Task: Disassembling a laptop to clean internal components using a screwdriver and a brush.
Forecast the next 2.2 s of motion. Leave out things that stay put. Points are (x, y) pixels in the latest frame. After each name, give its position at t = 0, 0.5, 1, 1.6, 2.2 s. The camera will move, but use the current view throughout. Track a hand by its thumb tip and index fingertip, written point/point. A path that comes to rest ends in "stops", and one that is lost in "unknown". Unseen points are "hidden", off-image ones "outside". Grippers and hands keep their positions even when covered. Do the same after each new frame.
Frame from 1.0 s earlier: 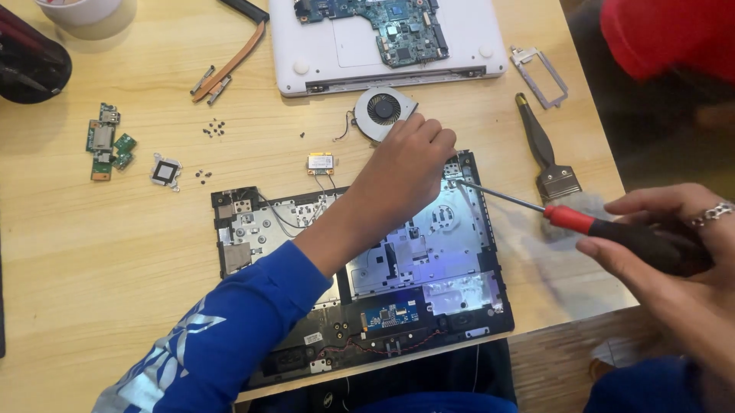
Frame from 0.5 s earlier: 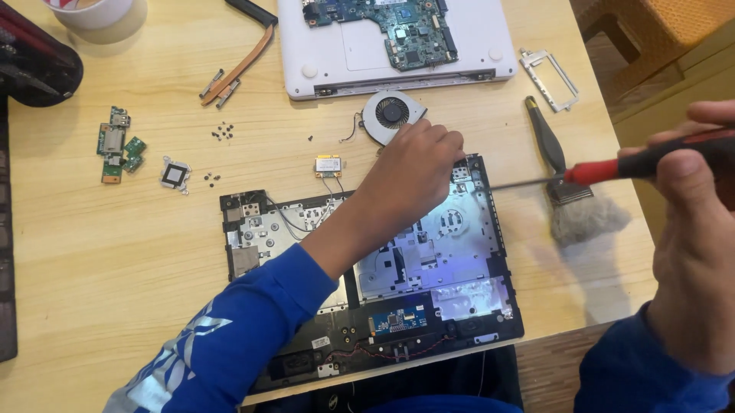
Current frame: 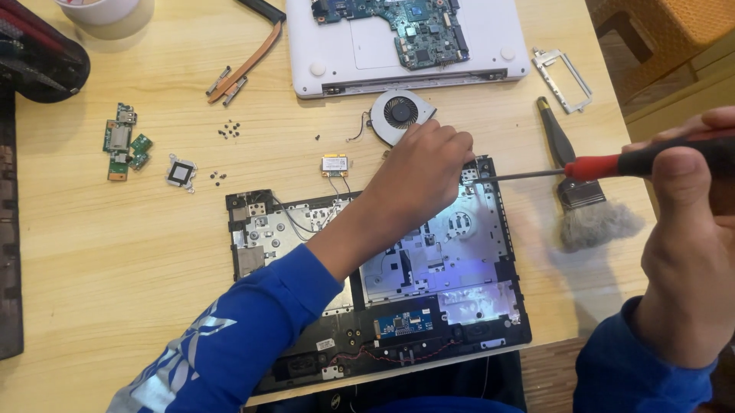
red and black screwdriver: (606, 168) (597, 191) (632, 215) (606, 219) (597, 211)
right hand: (672, 150)/(703, 121) (647, 196)/(690, 166) (682, 254)/(666, 217) (683, 238)/(710, 222) (665, 220)/(685, 208)

